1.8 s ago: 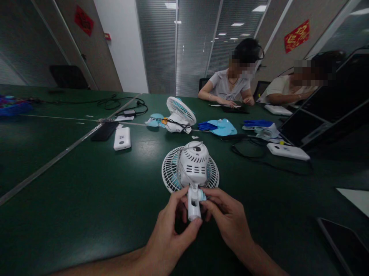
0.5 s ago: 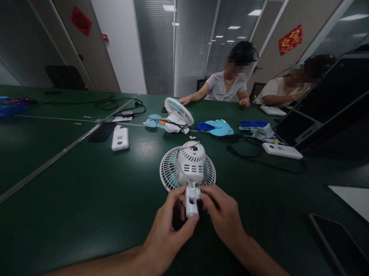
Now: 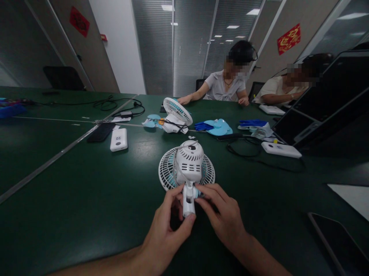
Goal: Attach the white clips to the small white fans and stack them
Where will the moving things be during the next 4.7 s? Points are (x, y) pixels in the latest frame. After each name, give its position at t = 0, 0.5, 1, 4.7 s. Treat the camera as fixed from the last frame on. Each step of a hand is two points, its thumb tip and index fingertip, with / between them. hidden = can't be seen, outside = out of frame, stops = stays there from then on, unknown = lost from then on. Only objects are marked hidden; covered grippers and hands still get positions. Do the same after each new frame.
right hand: (202, 198)/(195, 189) (203, 202)/(197, 192) (203, 202)/(198, 192) (205, 194)/(198, 203)

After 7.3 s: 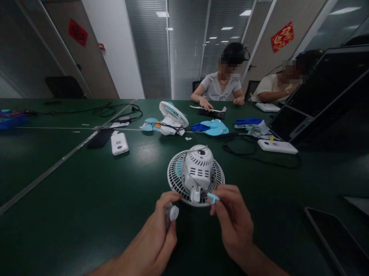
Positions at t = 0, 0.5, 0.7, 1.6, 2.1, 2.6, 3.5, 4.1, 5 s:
white plastic clip: (172, 213) (177, 210) (178, 209) (185, 203) stops
light blue screw knob: (213, 198) (207, 196) (207, 197) (202, 200) (197, 199) stops
left hand: (176, 223)/(182, 196) (184, 212)/(179, 195) (187, 210)/(180, 199) (189, 213)/(187, 194) (193, 214)/(187, 194) (191, 213)/(186, 193) stops
right hand: (217, 202)/(212, 197) (213, 197)/(206, 193) (214, 197)/(206, 195) (204, 195)/(197, 198) (206, 194)/(205, 193) (201, 198)/(199, 207) (203, 202)/(198, 200) (203, 201)/(198, 202) (204, 203)/(198, 199)

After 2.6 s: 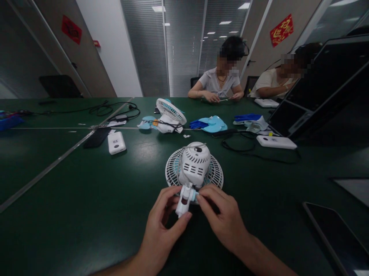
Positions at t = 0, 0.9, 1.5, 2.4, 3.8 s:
right hand: (199, 196)/(197, 204) (201, 200)/(196, 197) (200, 199)/(196, 200) (201, 201)/(196, 197) (202, 208)/(193, 208)

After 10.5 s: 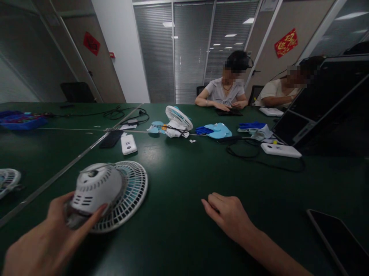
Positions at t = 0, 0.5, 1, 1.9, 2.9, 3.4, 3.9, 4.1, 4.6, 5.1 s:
white plastic clip: hidden hidden (164, 216) (170, 211) (171, 207) (169, 207) (170, 205) (169, 204) (167, 202) (167, 202)
light blue screw knob: hidden (208, 204) (211, 199) (204, 221) (188, 214) (186, 212) (185, 207) (182, 206) (180, 204) (180, 207)
right hand: (206, 203)/(211, 213) (208, 208)/(203, 202) (213, 205)/(206, 195) (202, 219)/(192, 208) (185, 216)/(185, 211) (179, 214)/(182, 209) (188, 215)/(184, 215) (183, 213)/(184, 215) (190, 214)/(179, 211) (185, 216)/(178, 219)

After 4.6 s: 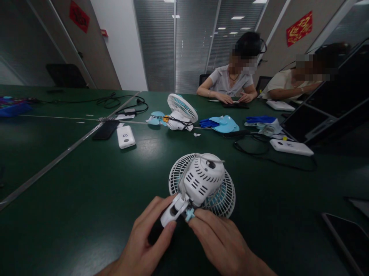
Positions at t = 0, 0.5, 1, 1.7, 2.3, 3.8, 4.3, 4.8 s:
white plastic clip: (174, 211) (174, 210) (177, 216) (176, 214) (177, 219) (177, 224) (178, 219) (175, 214)
light blue screw knob: (190, 214) (190, 218) (194, 221) (193, 219) (211, 236) (204, 231) (200, 228) (188, 215)
left hand: (172, 222)/(180, 199) (173, 222)/(181, 200) (175, 228)/(180, 203) (176, 225)/(181, 204) (177, 235)/(180, 207) (174, 232)/(182, 222) (171, 232)/(181, 216) (171, 228)/(180, 204)
right hand: (204, 228)/(188, 222) (197, 229)/(188, 233) (206, 232)/(201, 236) (205, 229)/(198, 239) (220, 238)/(223, 248) (214, 232)/(216, 240) (210, 242)/(197, 251) (200, 221)/(191, 224)

